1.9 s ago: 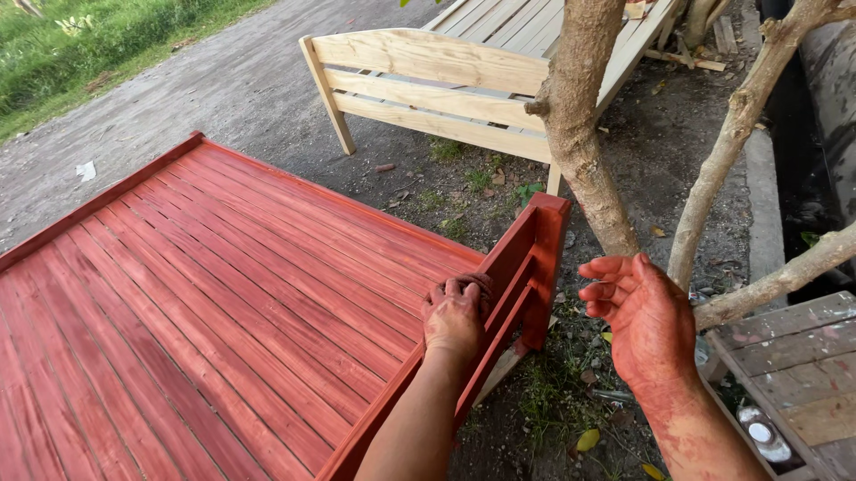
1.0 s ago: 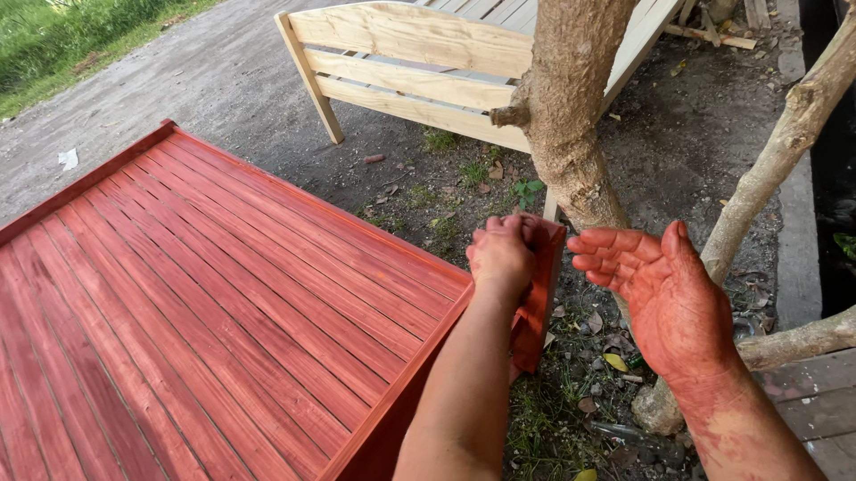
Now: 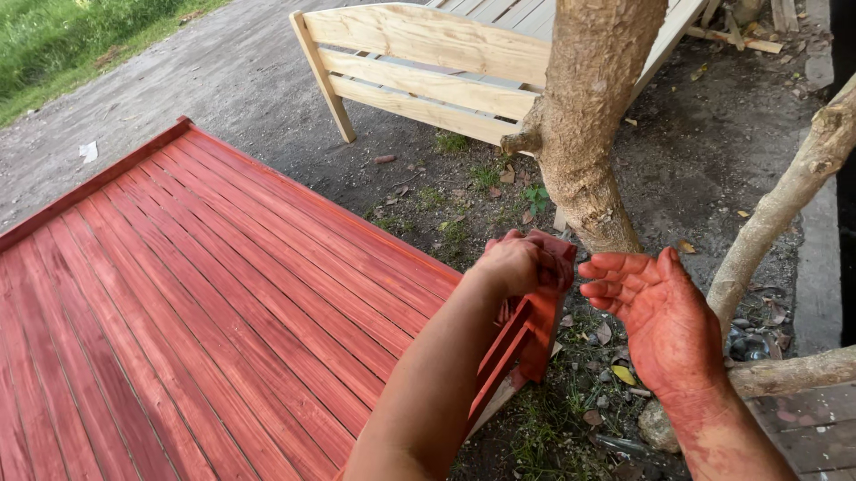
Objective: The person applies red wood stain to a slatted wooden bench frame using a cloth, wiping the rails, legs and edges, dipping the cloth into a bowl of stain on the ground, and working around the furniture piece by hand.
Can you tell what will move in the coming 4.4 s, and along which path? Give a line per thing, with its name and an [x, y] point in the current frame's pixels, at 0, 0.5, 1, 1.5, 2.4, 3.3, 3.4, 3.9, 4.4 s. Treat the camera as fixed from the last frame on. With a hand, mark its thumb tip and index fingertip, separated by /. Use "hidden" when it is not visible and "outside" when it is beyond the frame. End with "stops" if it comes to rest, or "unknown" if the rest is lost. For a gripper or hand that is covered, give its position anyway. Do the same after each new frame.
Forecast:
red-stained cloth: [548, 265] [524, 254] [578, 334] [581, 315] [568, 264] [545, 258] [549, 260] [560, 266] [553, 305]
left hand: [539, 286]/[550, 274] [530, 250]/[526, 244] [532, 311]/[562, 308] [532, 292]/[567, 290] [556, 241]/[548, 230] [564, 271]/[537, 259] [567, 275]/[535, 260] [583, 294]/[539, 263] [571, 328]/[528, 293]
right hand: [674, 249]/[601, 260] [690, 234]/[621, 248] [676, 228]/[611, 245] [669, 253]/[610, 271] [665, 256]/[604, 270] [663, 253]/[605, 268] [669, 253]/[610, 268] [668, 287]/[614, 301] [659, 290]/[610, 305]

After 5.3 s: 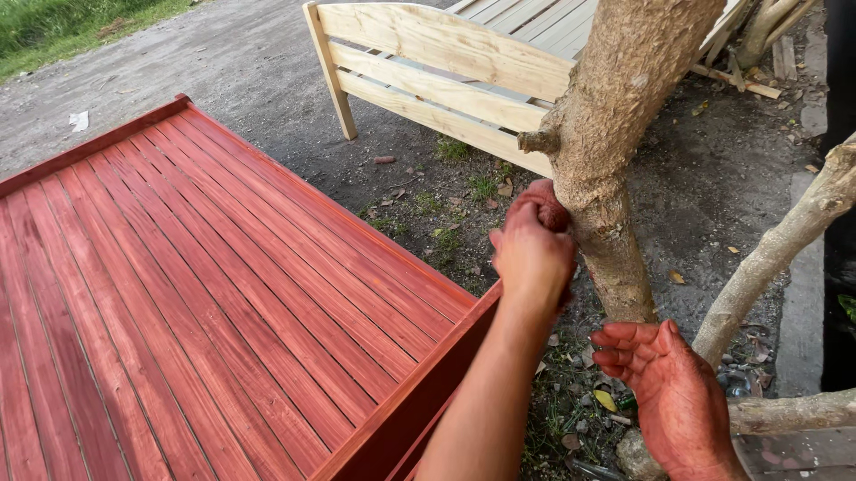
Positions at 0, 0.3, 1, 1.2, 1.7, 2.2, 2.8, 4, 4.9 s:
red-stained cloth: [546, 207] [543, 244] [433, 337] [373, 384] outside outside outside outside outside
left hand: [557, 236]/[533, 205] [553, 263]/[547, 240] [441, 349]/[437, 322] [372, 385]/[380, 359] outside outside outside outside outside
right hand: [673, 322]/[613, 330] [658, 305]/[598, 315] [487, 328]/[432, 343] [395, 373]/[344, 393] outside outside outside outside outside

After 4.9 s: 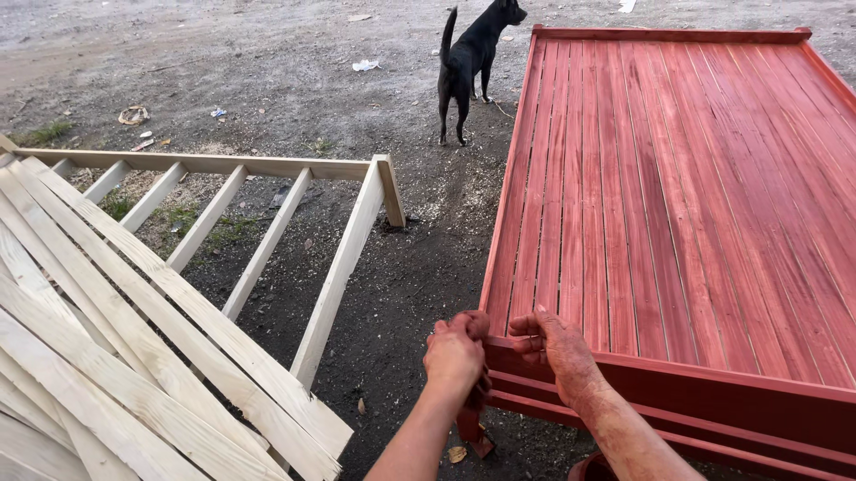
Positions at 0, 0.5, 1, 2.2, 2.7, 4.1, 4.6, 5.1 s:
red-stained cloth: [475, 329] [490, 303] [521, 379] [479, 370] [480, 390] [473, 427] [472, 402] [427, 359]
left hand: [476, 343]/[469, 321] [468, 301]/[485, 294] [417, 366]/[424, 357] [412, 374]/[410, 361] [417, 391]/[418, 379] [416, 410]/[416, 392] [420, 392]/[421, 375] [388, 393]/[389, 379]
right hand: [542, 307]/[517, 322] [473, 336]/[496, 272] [515, 407]/[518, 356] [471, 390]/[481, 359] [473, 410]/[484, 386] [470, 411]/[464, 400] [472, 403]/[469, 377] [436, 375]/[430, 362]

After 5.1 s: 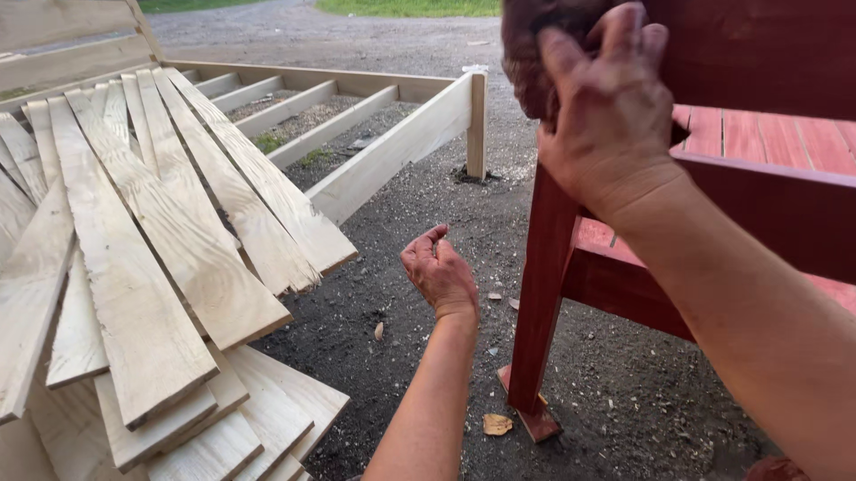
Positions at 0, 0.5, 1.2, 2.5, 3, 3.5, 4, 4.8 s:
red-stained cloth: [542, 47] [523, 273] [510, 398] [538, 282] [535, 132] [555, 64] [546, 69] [605, 44]
left hand: [440, 243]/[446, 229] [443, 279]/[447, 264] [403, 334]/[408, 312] [467, 195]/[464, 170] [435, 96]/[428, 57] outside outside outside
right hand: [542, 124]/[548, 41] [534, 313]/[515, 275] [524, 423]/[504, 394] [561, 312]/[537, 270] [592, 159]/[550, 117] [587, 92]/[579, 57] [571, 85]/[568, 71] [596, 26]/[578, 35]

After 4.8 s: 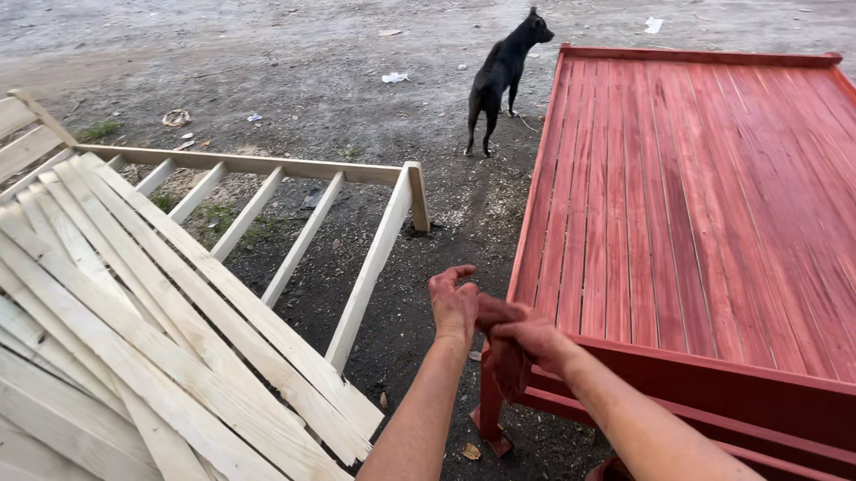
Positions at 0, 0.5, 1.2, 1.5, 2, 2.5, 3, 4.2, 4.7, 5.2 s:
red-stained cloth: [499, 334] [541, 256] [474, 287] [492, 316] [491, 328] [541, 333] [546, 378] [525, 352] [652, 395] [829, 452]
left hand: [473, 289]/[472, 270] [563, 306]/[545, 222] [491, 292]/[463, 263] [501, 326]/[480, 296] [496, 328]/[491, 306] [530, 351]/[544, 325] [542, 360]/[516, 353] [511, 350]/[501, 357] [644, 385]/[633, 393] [789, 427]/[790, 414]
right hand: [493, 332]/[485, 313] [550, 242]/[532, 235] [544, 238]/[512, 260] [551, 261]/[523, 278] [562, 279]/[537, 296] [600, 287]/[571, 298] [634, 313]/[603, 317] [750, 381]/[704, 380] outside/[812, 432] outside

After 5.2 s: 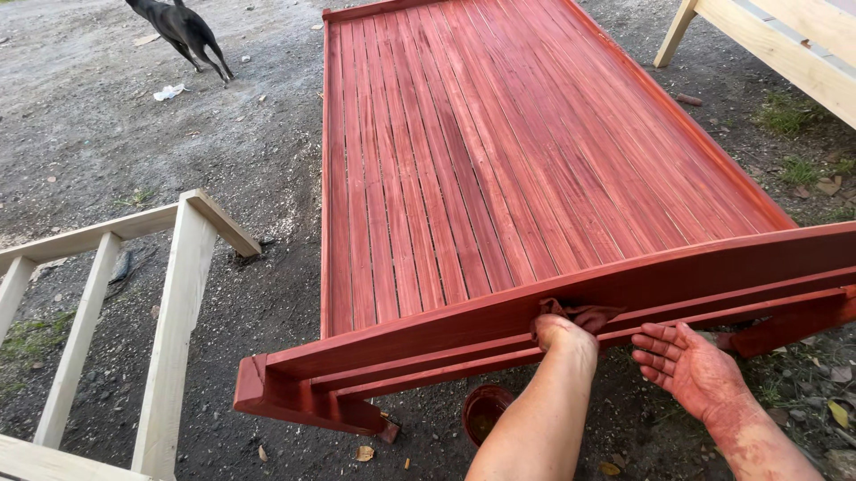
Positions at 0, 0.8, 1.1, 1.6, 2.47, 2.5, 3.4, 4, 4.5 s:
red-stained cloth: [572, 318] [341, 349] [311, 343] [246, 320] [222, 357] [220, 365] [298, 355] [461, 350] [256, 282]
left hand: [544, 311]/[543, 300] [315, 361]/[320, 340] [274, 362]/[293, 332] [205, 309]/[212, 319] [190, 345]/[193, 332] [187, 356]/[189, 344] [277, 365]/[279, 356] [433, 321]/[451, 313] [240, 255]/[250, 249]
right hand: [684, 322]/[646, 329] [592, 311]/[562, 319] [571, 302]/[543, 312] [521, 242]/[493, 259] [400, 225]/[381, 249] [398, 226]/[379, 250] [424, 233]/[410, 263] [420, 225]/[404, 261] [387, 195]/[370, 230]

